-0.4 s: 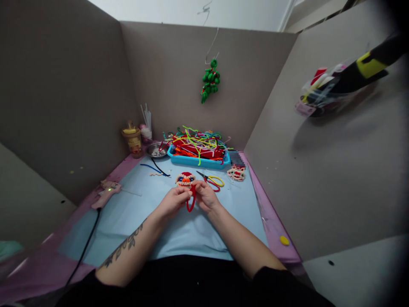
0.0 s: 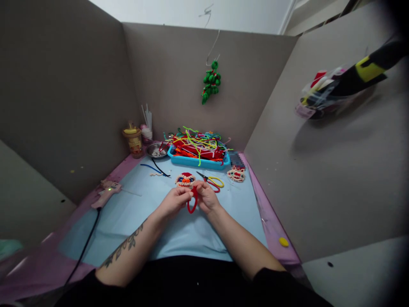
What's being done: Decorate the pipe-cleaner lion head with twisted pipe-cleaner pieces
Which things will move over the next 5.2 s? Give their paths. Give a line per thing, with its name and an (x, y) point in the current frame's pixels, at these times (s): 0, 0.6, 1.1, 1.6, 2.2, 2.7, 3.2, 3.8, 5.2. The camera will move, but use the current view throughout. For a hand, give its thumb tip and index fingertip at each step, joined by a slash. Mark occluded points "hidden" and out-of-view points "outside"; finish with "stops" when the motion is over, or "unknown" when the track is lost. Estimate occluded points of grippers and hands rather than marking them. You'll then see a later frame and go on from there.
left hand: (194, 193)/(189, 198) (189, 194)/(192, 193) (188, 188)/(191, 186) (190, 187)/(191, 186) (187, 189)/(190, 189) (190, 189)/(192, 187) (190, 189)/(193, 186) (185, 190)/(189, 189) (191, 187)/(192, 188)
right hand: (199, 186)/(196, 187) (189, 195)/(185, 188) (190, 186)/(190, 186) (192, 184)/(193, 185) (189, 188)/(188, 183) (194, 182)/(194, 186) (197, 179)/(197, 184) (193, 183)/(192, 176) (194, 182)/(194, 185)

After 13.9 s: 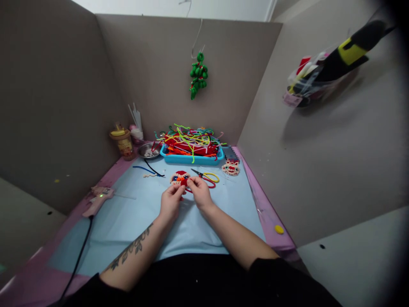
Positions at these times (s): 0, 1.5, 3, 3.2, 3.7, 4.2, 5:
right hand: (188, 180)/(187, 182) (189, 179)/(191, 184) (186, 184)/(184, 185) (185, 186)/(185, 186) (185, 188)/(190, 192) (191, 181)/(193, 184) (188, 182)/(190, 186)

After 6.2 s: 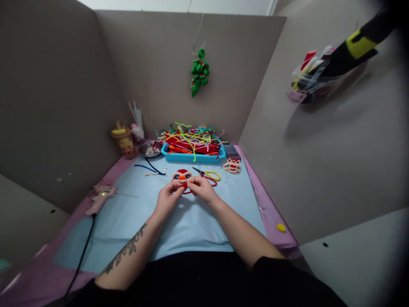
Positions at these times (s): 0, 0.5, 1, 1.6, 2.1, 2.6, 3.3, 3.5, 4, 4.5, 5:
left hand: (185, 187)/(183, 187) (185, 188)/(184, 187) (186, 189)/(185, 189) (182, 182)/(182, 183) (184, 187)/(183, 192) (183, 185)/(183, 190) (183, 186)/(183, 192) (181, 185)/(180, 190) (178, 182)/(177, 190) (180, 184)/(178, 190) (181, 184)/(182, 186)

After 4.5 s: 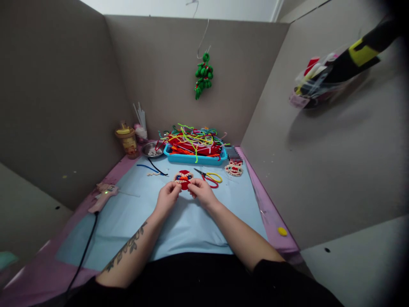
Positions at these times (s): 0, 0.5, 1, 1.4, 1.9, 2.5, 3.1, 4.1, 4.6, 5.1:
left hand: (182, 184)/(180, 190) (184, 184)/(183, 186) (185, 184)/(185, 188) (186, 185)/(186, 187) (188, 185)/(188, 186) (184, 184)/(184, 185) (186, 186)/(186, 187) (187, 192)/(187, 194) (185, 187)/(185, 189) (185, 179)/(184, 182)

